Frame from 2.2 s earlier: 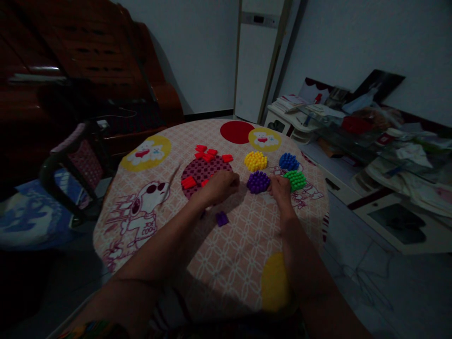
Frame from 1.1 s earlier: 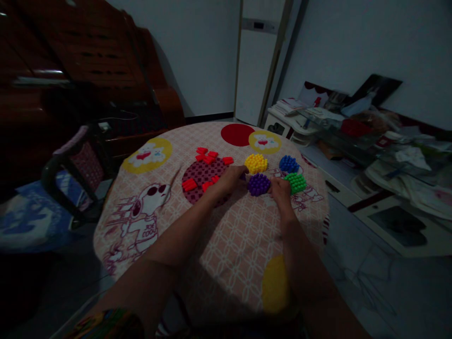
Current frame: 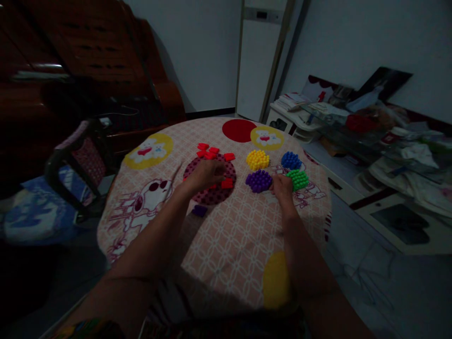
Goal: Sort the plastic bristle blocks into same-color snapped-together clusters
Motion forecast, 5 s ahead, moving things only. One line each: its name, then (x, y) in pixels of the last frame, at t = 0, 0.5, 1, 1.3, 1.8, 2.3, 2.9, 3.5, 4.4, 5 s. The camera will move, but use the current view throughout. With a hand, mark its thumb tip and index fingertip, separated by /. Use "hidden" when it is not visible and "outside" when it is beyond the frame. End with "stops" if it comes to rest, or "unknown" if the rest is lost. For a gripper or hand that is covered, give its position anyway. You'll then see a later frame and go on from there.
red block cluster: hidden hidden hidden hidden hidden hidden hidden hidden (238, 207) (250, 205)
purple bristle block: (200, 211) (225, 197) (247, 185) (246, 186) (248, 184) hidden hidden hidden hidden hidden
left hand: (223, 179)/(225, 174) (206, 213)/(207, 209) (249, 190)/(246, 185) (247, 193)/(247, 186) (251, 191)/(248, 179) (236, 175)/(236, 168) (226, 149)/(218, 147) (231, 177)/(228, 173) (215, 184)/(224, 182) (225, 189)/(227, 181)
right hand: (274, 174)/(271, 185) (274, 173)/(271, 185) (273, 173)/(272, 185) (273, 174)/(273, 185) (274, 173)/(272, 185) (273, 174)/(271, 185) (273, 174)/(271, 185) (280, 172)/(275, 178) (237, 210)/(236, 203) (247, 205)/(250, 205)

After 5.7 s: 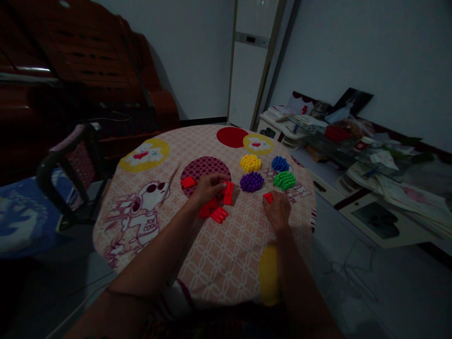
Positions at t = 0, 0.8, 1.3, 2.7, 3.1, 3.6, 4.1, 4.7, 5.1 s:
red bristle block: (229, 188) (233, 188) (255, 195) hidden hidden hidden hidden hidden hidden
left hand: (228, 185)/(229, 180) (234, 184)/(233, 181) (256, 191)/(255, 189) (235, 190)/(237, 189) (219, 204)/(212, 200) (245, 192)/(245, 188) (256, 206)/(256, 201) (254, 198)/(255, 189) (188, 176)/(185, 173)
right hand: (267, 198)/(267, 198) (239, 205)/(237, 194) (278, 192)/(272, 188) (276, 192)/(268, 197) stops

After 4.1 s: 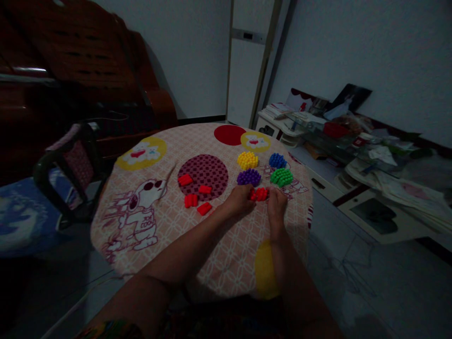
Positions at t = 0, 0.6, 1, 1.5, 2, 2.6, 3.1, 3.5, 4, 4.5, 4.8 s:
red bristle block: (191, 201) (191, 201) (191, 201) (192, 204) (199, 187) (247, 203) (249, 198) (250, 197) hidden hidden hidden
left hand: (252, 203)/(253, 198) (251, 195)/(252, 186) (184, 174)/(182, 171) (198, 202)/(197, 194) (205, 192)/(204, 180) (252, 198)/(250, 191) (246, 204)/(249, 196) (254, 204)/(251, 197) (252, 201)/(252, 193) (251, 201)/(253, 191) (222, 189)/(224, 187)

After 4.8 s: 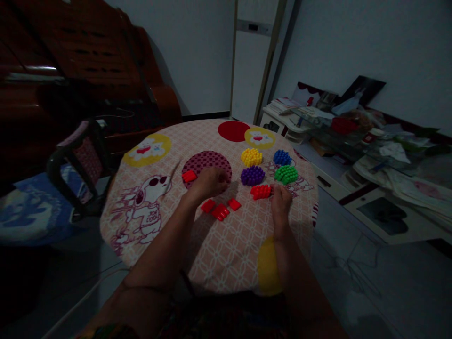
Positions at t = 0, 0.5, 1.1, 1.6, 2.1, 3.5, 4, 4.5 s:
red bristle block: (220, 212) (220, 212) (261, 205) hidden hidden hidden hidden hidden
red bristle block: (209, 185) (209, 185) (209, 185) (209, 185) (209, 185) (250, 191) hidden hidden
left hand: (225, 185)/(227, 183) (223, 212)/(227, 210) (259, 204)/(257, 205) (263, 199)/(260, 201) (260, 199)/(258, 195) (249, 197)/(250, 192) (250, 198)/(251, 192) (195, 177)/(195, 174)

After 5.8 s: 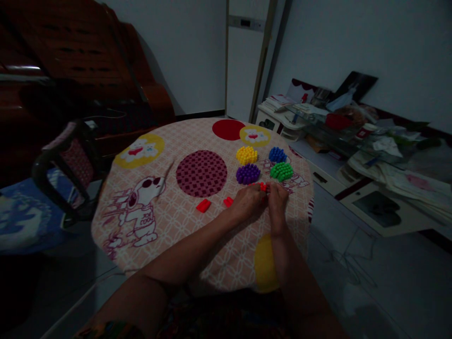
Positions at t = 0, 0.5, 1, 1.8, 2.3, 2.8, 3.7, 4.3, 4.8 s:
red bristle block: (228, 202) (228, 202) (228, 202) (228, 202) (231, 197) (232, 195) (249, 200) hidden hidden
left hand: (265, 200)/(263, 203) (268, 204)/(269, 196) (263, 200)/(263, 193) (241, 187)/(240, 181) (233, 200)/(233, 198) (233, 200)/(232, 194) (245, 207)/(246, 203) (247, 206)/(248, 206) (203, 204)/(201, 200)

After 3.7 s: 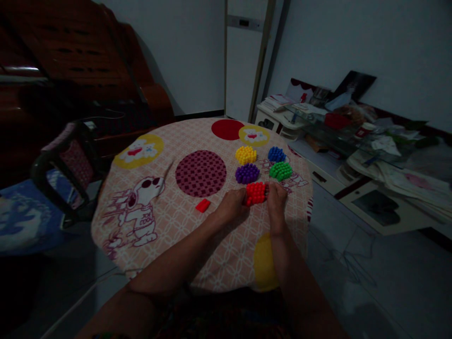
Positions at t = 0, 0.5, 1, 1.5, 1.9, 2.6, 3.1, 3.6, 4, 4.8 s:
yellow block cluster: (246, 154) (246, 154) (246, 154) (246, 154) (246, 154) (246, 154) (246, 154) (246, 154) (246, 154) (234, 162)
blue block cluster: (277, 154) (277, 154) (277, 154) (277, 154) (277, 154) (277, 154) (277, 154) (277, 154) (277, 154) (252, 161)
green block cluster: (280, 170) (280, 170) (280, 170) (280, 170) (280, 170) (280, 170) (280, 170) (261, 170) (214, 187) (201, 169)
purple block cluster: (247, 173) (247, 173) (247, 173) (247, 173) (247, 173) (247, 173) (247, 173) (245, 169) (213, 159) (214, 164)
red block cluster: (256, 193) (256, 193) (255, 193) (255, 193) (258, 193) (255, 194) (255, 194) (250, 187) (192, 170) (195, 173)
red bristle block: (203, 205) (203, 205) (203, 205) (241, 200) hidden hidden hidden hidden hidden hidden
left hand: (244, 207)/(245, 203) (247, 205)/(248, 205) (203, 203)/(201, 200) (238, 203)/(237, 205) (258, 203)/(255, 203) (227, 181)/(225, 185) (223, 184)/(223, 182) (248, 200)/(254, 183) (194, 167)/(189, 154) (198, 154)/(197, 149)
right hand: (271, 183)/(265, 187) (271, 183)/(265, 187) (271, 183)/(265, 187) (272, 183)/(265, 187) (272, 183)/(265, 186) (271, 184)/(265, 190) (278, 182)/(271, 186) (265, 159)/(262, 163) (202, 170)/(197, 168) (251, 148)/(249, 150)

